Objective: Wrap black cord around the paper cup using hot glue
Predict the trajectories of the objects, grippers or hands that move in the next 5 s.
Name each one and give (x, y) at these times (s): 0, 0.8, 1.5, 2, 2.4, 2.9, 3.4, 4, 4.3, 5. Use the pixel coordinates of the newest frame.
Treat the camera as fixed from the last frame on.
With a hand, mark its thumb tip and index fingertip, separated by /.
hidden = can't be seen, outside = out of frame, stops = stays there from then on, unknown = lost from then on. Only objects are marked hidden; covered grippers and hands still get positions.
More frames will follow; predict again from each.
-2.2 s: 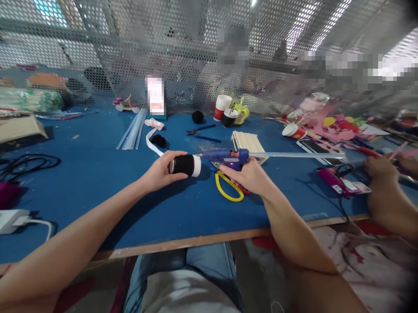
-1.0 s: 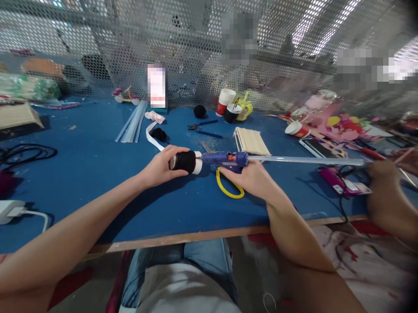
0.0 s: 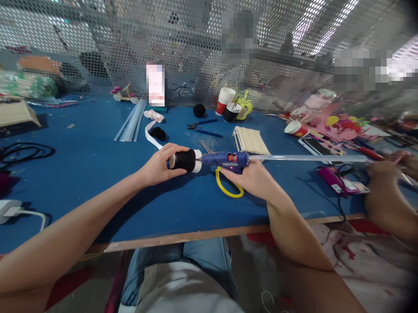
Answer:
paper cup wrapped in black cord: (186, 161) (191, 164) (186, 160) (188, 160) (191, 162) (189, 158) (190, 158) (200, 173) stops
blue hot glue gun: (230, 161) (231, 157) (231, 161) (232, 158) (231, 155) (241, 142) (248, 133) (255, 138) stops
strand of black cord: hidden hidden hidden hidden hidden hidden hidden (174, 145) (174, 145) (196, 151)
left hand: (186, 171)/(189, 151) (184, 172)/(194, 157) (185, 168)/(186, 149) (185, 170)/(190, 152) (186, 172)/(194, 154) (187, 169)/(190, 149) (187, 170)/(191, 149) (193, 182)/(204, 156) (192, 181)/(199, 149) (195, 182)/(197, 158)

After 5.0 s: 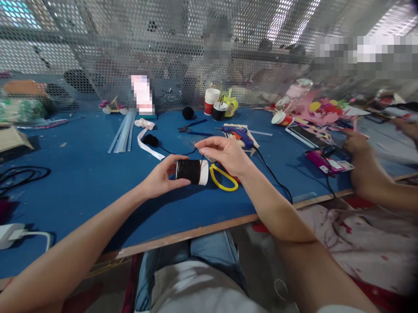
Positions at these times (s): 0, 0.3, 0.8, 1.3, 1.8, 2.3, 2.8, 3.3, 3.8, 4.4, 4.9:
paper cup wrapped in black cord: (193, 171) (193, 172) (194, 172) (194, 172) (194, 169) (190, 163) (186, 163) (191, 172) (188, 173) (185, 167) (183, 166)
blue hot glue gun: (239, 134) (239, 134) (239, 134) (239, 134) (239, 134) (239, 134) (239, 134) (239, 134) (239, 134) (241, 129) (227, 133)
strand of black cord: (187, 153) (187, 154) (189, 155) (191, 156) (195, 152) (163, 147) (166, 151) (166, 151) (166, 151) hidden hidden
left hand: (190, 182)/(189, 160) (190, 184)/(190, 163) (190, 185)/(190, 161) (189, 185)/(191, 161) (188, 182)/(190, 160) (185, 175)/(186, 157) (184, 170)/(182, 146) (189, 183)/(193, 156) (188, 181)/(193, 162) (184, 175)/(185, 157) (183, 173)/(184, 156)
right hand: (202, 150)/(197, 146) (202, 150)/(200, 146) (199, 153)/(198, 150) (198, 157)/(196, 153) (198, 150)/(200, 147) (200, 147)/(203, 159) (200, 150)/(200, 156) (199, 149)/(186, 151) (235, 119)/(231, 125) (245, 137)/(248, 134) (222, 147)/(223, 149)

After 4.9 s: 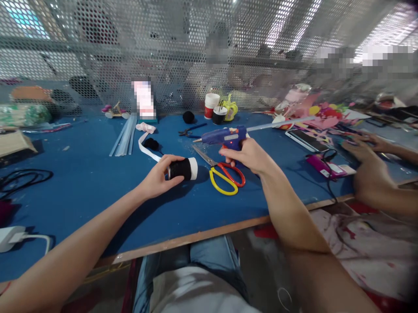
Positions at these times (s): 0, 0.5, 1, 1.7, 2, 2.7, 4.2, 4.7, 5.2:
blue hot glue gun: (227, 137) (220, 160) (219, 162) (221, 160) (220, 159) (219, 158) (220, 160) (220, 157) (219, 148)
right hand: (222, 151)/(223, 153) (216, 169)/(225, 174) (216, 171)/(220, 176) (216, 169)/(217, 170) (217, 168)/(219, 171) (217, 166)/(223, 173) (217, 169)/(217, 172) (216, 165)/(219, 169) (215, 161)/(220, 162)

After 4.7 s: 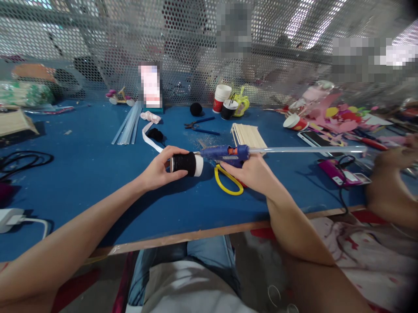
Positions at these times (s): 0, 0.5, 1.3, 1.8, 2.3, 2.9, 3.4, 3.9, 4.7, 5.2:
paper cup wrapped in black cord: (187, 164) (188, 162) (188, 164) (191, 167) (192, 168) (194, 173) (196, 176) (197, 177) (198, 176) (199, 174)
blue hot glue gun: (230, 155) (229, 145) (241, 131) (250, 134) stops
strand of black cord: hidden hidden hidden (172, 145) (194, 155) (191, 139) (191, 140) (190, 148) (191, 153) (192, 153)
left hand: (186, 173)/(188, 154) (186, 173)/(190, 154) (187, 173)/(190, 154) (190, 177)/(194, 156) (191, 180)/(192, 153) (193, 175)/(194, 162) (193, 180)/(195, 164) (193, 183)/(196, 164) (193, 186)/(198, 164) (193, 186)/(199, 161)
right hand: (223, 162)/(226, 167) (222, 158)/(228, 159) (243, 133)/(252, 136) (214, 143)/(216, 144) (200, 160)/(203, 163) (210, 148)/(208, 143) (206, 146)/(206, 144) (202, 152)/(201, 150) (201, 158)/(200, 156) (204, 150)/(201, 151)

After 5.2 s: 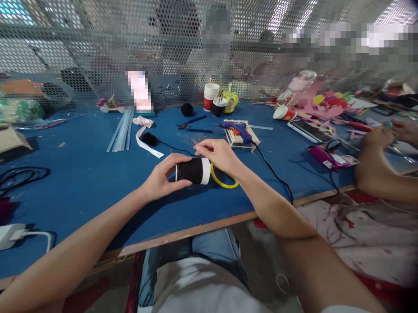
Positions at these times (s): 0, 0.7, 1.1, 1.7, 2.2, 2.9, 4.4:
paper cup wrapped in black cord: (193, 171) (184, 159) (182, 159) (188, 168) (188, 165) (184, 161) (179, 158)
blue hot glue gun: (240, 130) (240, 130) (240, 130) (240, 130) (240, 130) (240, 115) (219, 148)
strand of black cord: (186, 152) (161, 147) (161, 147) (161, 147) (161, 147) hidden hidden
left hand: (189, 183)/(192, 159) (186, 169)/(182, 149) (185, 169)/(180, 150) (189, 180)/(191, 152) (188, 175)/(185, 156) (185, 173)/(181, 152) (181, 167)/(178, 149)
right hand: (196, 148)/(194, 150) (193, 165)/(191, 160) (193, 163)/(189, 156) (193, 153)/(199, 163) (235, 113)/(230, 123) (240, 129)/(244, 121) (215, 159)/(222, 163)

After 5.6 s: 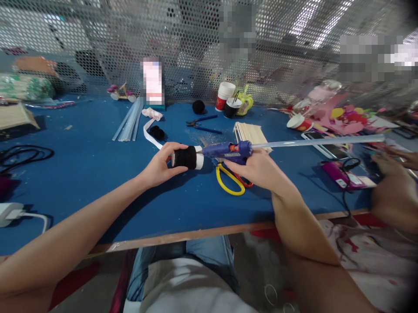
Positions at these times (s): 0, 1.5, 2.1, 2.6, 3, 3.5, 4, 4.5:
blue hot glue gun: (232, 151) (232, 153) (233, 152) (232, 149) (232, 152) (238, 144) (251, 126) (240, 130)
right hand: (227, 160)/(231, 166) (227, 163)/(244, 170) (228, 161)/(238, 167) (227, 160)/(239, 167) (227, 162)/(242, 169) (230, 157)/(235, 159) (250, 129)/(255, 137) (243, 129)/(245, 131)

